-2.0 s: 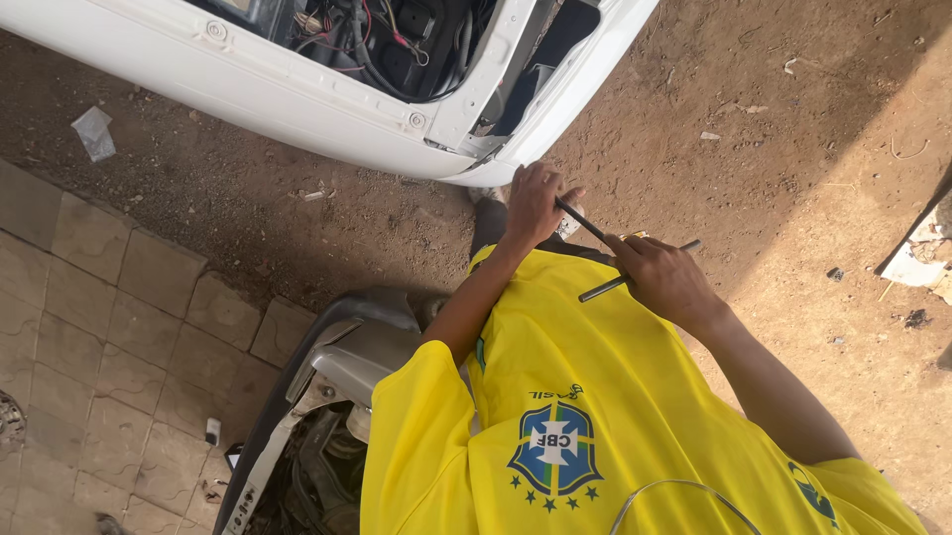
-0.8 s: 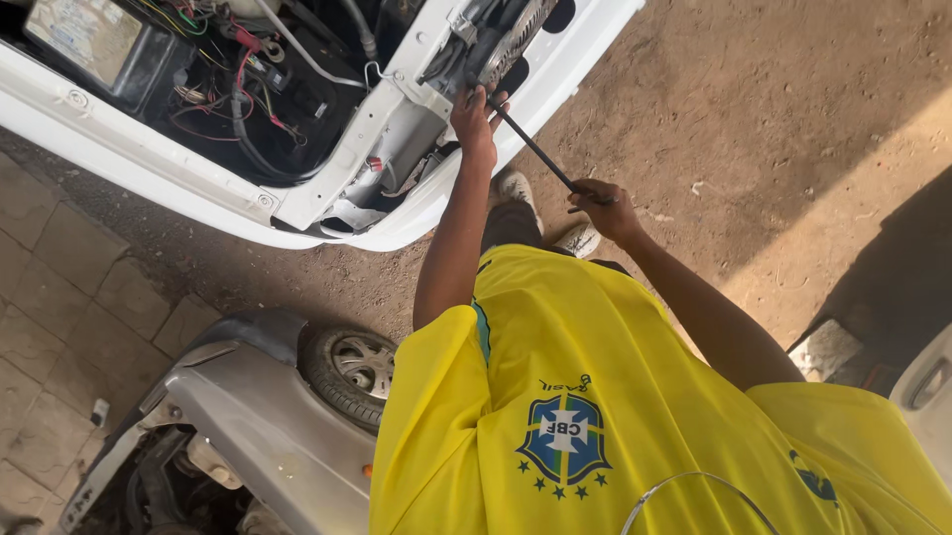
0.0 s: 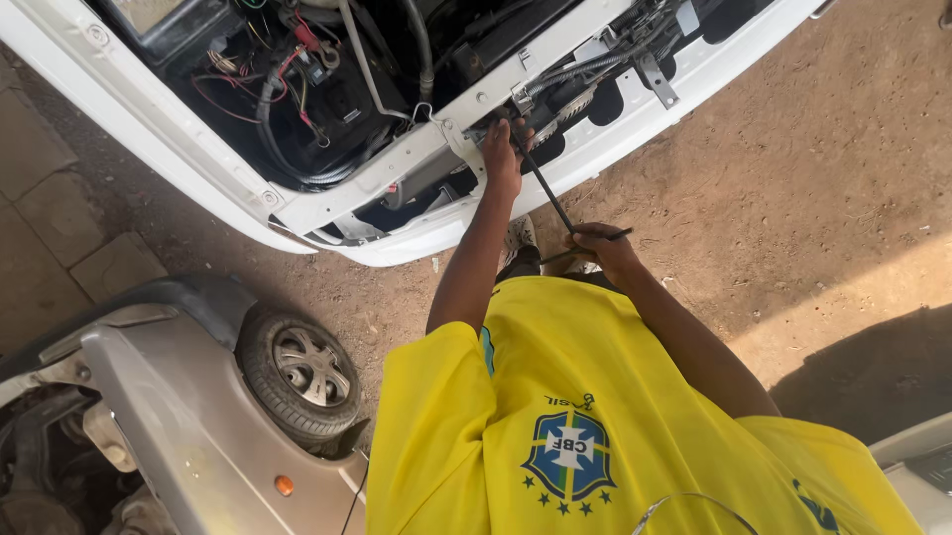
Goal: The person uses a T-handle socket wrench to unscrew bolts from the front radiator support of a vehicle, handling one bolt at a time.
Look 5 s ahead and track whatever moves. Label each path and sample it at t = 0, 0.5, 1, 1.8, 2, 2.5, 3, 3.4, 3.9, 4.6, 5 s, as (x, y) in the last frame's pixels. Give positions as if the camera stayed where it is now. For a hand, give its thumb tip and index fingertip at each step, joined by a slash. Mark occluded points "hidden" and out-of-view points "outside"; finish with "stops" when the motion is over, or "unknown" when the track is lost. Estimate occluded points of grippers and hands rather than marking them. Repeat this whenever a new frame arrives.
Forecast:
black T-handle socket wrench: (547, 190) (540, 185) (547, 186) (551, 163) (555, 161) (555, 159) (549, 160) (586, 162) (631, 163) (628, 157) (636, 153)
left hand: (503, 118)/(510, 112) (495, 105)/(493, 102) (490, 98)/(502, 97) (495, 70)/(502, 77) (499, 67)/(507, 78) (504, 66)/(508, 78) (502, 66)/(506, 78) (565, 83)/(565, 89) (616, 97)/(610, 83) (603, 102)/(604, 91) (617, 100)/(614, 99)
right hand: (578, 230)/(572, 224) (579, 245)/(598, 209) (586, 229)/(583, 223) (588, 229)/(613, 201) (593, 214)/(596, 200) (595, 218)/(604, 200) (583, 228)/(608, 197) (610, 227)/(612, 225) (651, 221)/(651, 216) (657, 208)/(661, 195) (682, 212)/(705, 184)

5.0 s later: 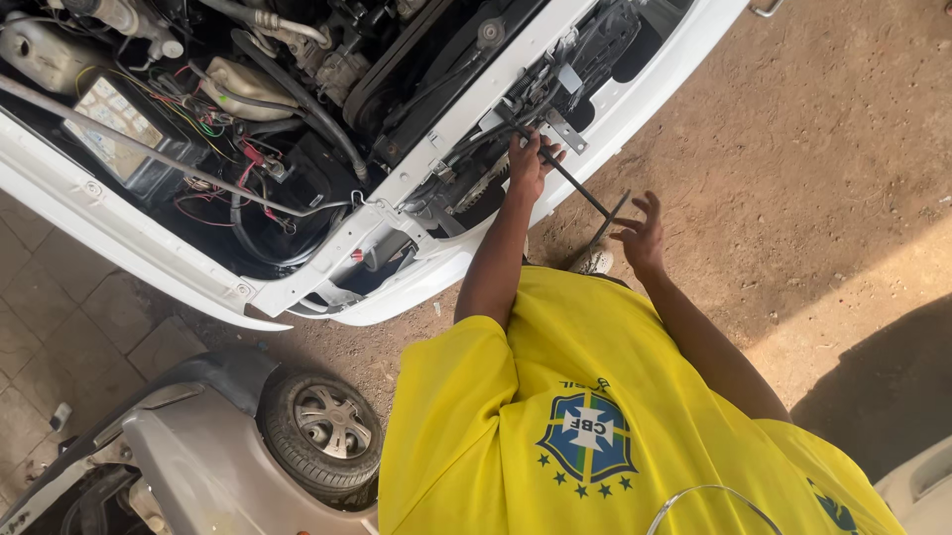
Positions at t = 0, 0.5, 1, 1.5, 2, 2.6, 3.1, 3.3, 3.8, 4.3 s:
black T-handle socket wrench: (567, 175) (569, 172) (567, 170) (565, 170) (564, 171) (562, 181) (564, 186) (565, 184) (567, 181) (571, 195)
left hand: (539, 131)/(536, 130) (529, 121)/(536, 124) (520, 105)/(529, 112) (518, 103)/(530, 112) (516, 104)/(530, 111) (508, 109)/(519, 123) (509, 111)/(520, 121) (507, 109)/(519, 124) (508, 108)/(520, 119) (522, 126)/(528, 138)
right hand: (621, 222)/(637, 192) (606, 219)/(608, 205) (599, 220)/(604, 205) (604, 218)/(623, 195) (604, 226)/(623, 196) (597, 236)/(622, 204) (600, 235)/(623, 211) (602, 228)/(595, 235) (606, 220)/(590, 230) (613, 240)/(629, 218)

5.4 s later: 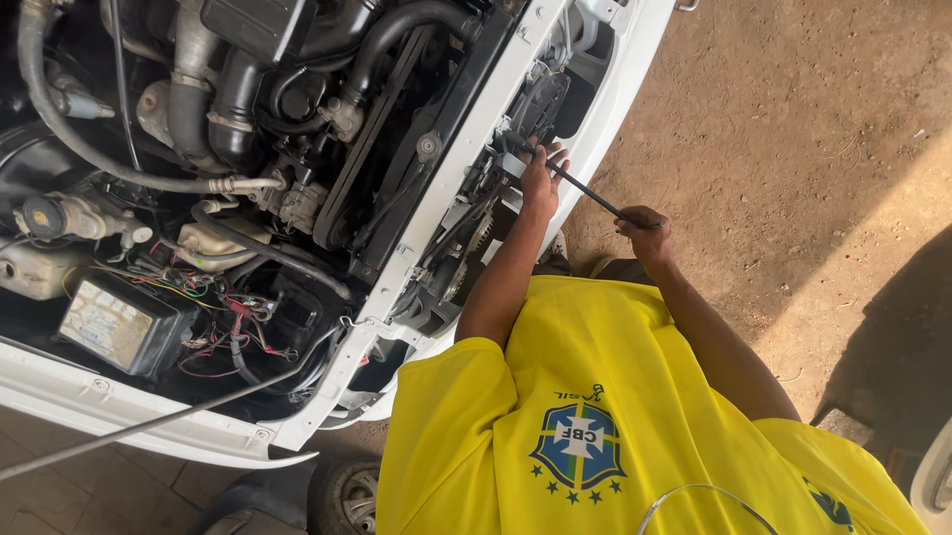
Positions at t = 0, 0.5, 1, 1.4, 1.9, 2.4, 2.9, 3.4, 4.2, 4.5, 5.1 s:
left hand: (539, 149)/(535, 140) (538, 149)/(541, 139) (541, 147)/(540, 147) (525, 142)/(531, 142) (522, 142)/(530, 141) (522, 142)/(529, 140) (524, 140)/(533, 138) (523, 138)/(533, 136) stops
right hand: (619, 222)/(619, 212) (616, 221)/(615, 212) (628, 238)/(637, 211) (636, 235)/(651, 204) (645, 211)/(629, 223) (642, 219)/(634, 216) (644, 217)/(639, 221) (649, 230)/(657, 199) (652, 213)/(651, 219) (664, 224)/(680, 193) (674, 206)/(684, 175)

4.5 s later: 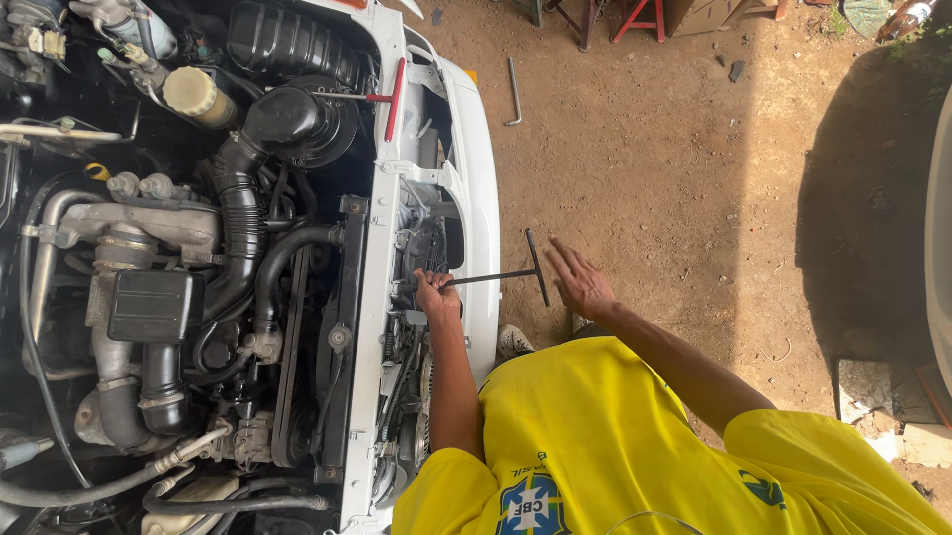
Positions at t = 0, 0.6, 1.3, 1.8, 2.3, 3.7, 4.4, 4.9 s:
black T-handle socket wrench: (480, 278) (481, 280) (480, 276) (500, 275) (492, 250) (486, 286) (488, 274) (485, 282)
left hand: (410, 268)/(419, 268) (410, 266)/(419, 271) (412, 266)/(418, 267) (426, 258)/(438, 261) (409, 248)/(424, 231) (401, 270)/(413, 263) (404, 263)/(416, 264) (399, 262)/(410, 262)
right hand: (554, 276)/(550, 248) (552, 260)/(546, 234) (540, 289)/(527, 262) (545, 271)/(546, 265) (549, 258)/(549, 245) (537, 285)/(535, 268) (546, 260)/(534, 263) (544, 298)/(540, 283)

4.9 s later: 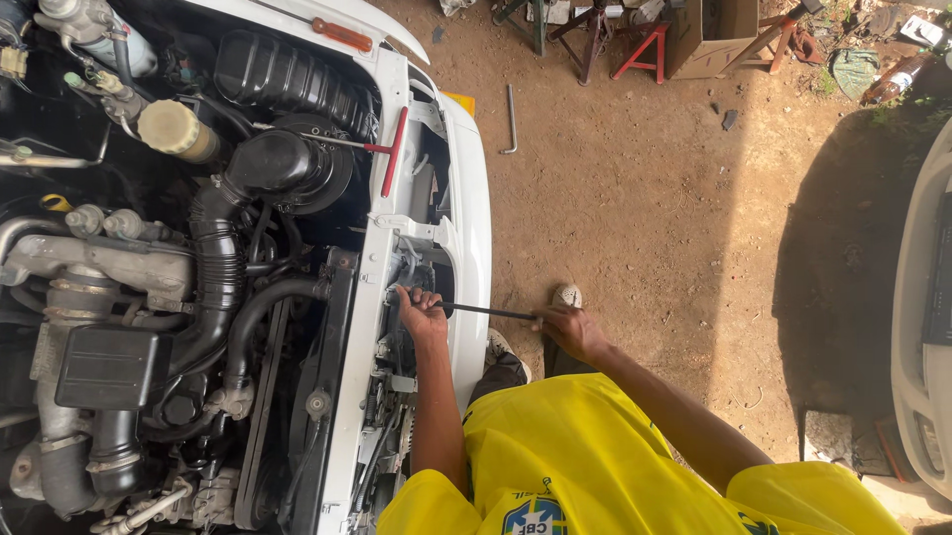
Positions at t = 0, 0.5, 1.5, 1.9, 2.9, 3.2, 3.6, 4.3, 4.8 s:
black T-handle socket wrench: (480, 309) (474, 314) (480, 305) (482, 298) (426, 263) (427, 264) (462, 265) (465, 260) (472, 264)
left hand: (393, 286)/(405, 286) (390, 292)/(400, 286) (392, 285)/(403, 283) (397, 282)/(409, 283) (376, 259)/(381, 243) (383, 264)/(389, 251) (411, 259)/(404, 251) stops
right hand: (540, 327)/(535, 312) (539, 331)/(540, 298) (542, 323)/(551, 294) (552, 297)/(544, 308) (463, 274)/(458, 260) (446, 277)/(446, 270) (518, 270)/(516, 268) (517, 262)/(518, 261) (534, 264)/(523, 255)

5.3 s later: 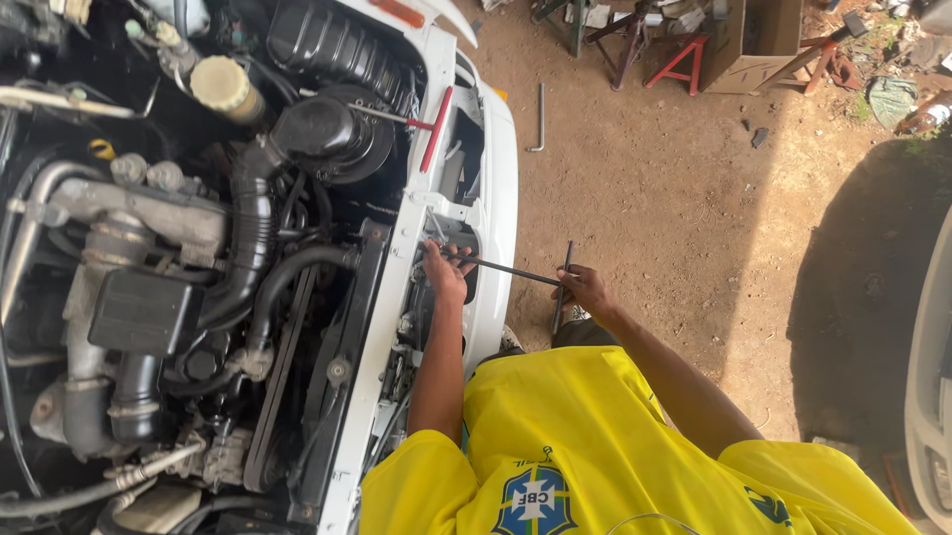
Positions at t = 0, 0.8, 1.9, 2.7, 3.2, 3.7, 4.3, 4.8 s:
left hand: (429, 241)/(442, 242) (416, 241)/(431, 242) (425, 243)/(437, 253) (422, 241)/(436, 251) (420, 237)/(433, 250) (419, 235)/(432, 248) (422, 214)/(434, 229) (417, 232)/(443, 237)
right hand: (561, 273)/(556, 277) (575, 288)/(579, 253) (561, 302)/(553, 284) (554, 299)/(556, 294) (563, 302)/(560, 284) (563, 308)/(556, 277) (601, 255)/(565, 259) (592, 283)/(578, 281)

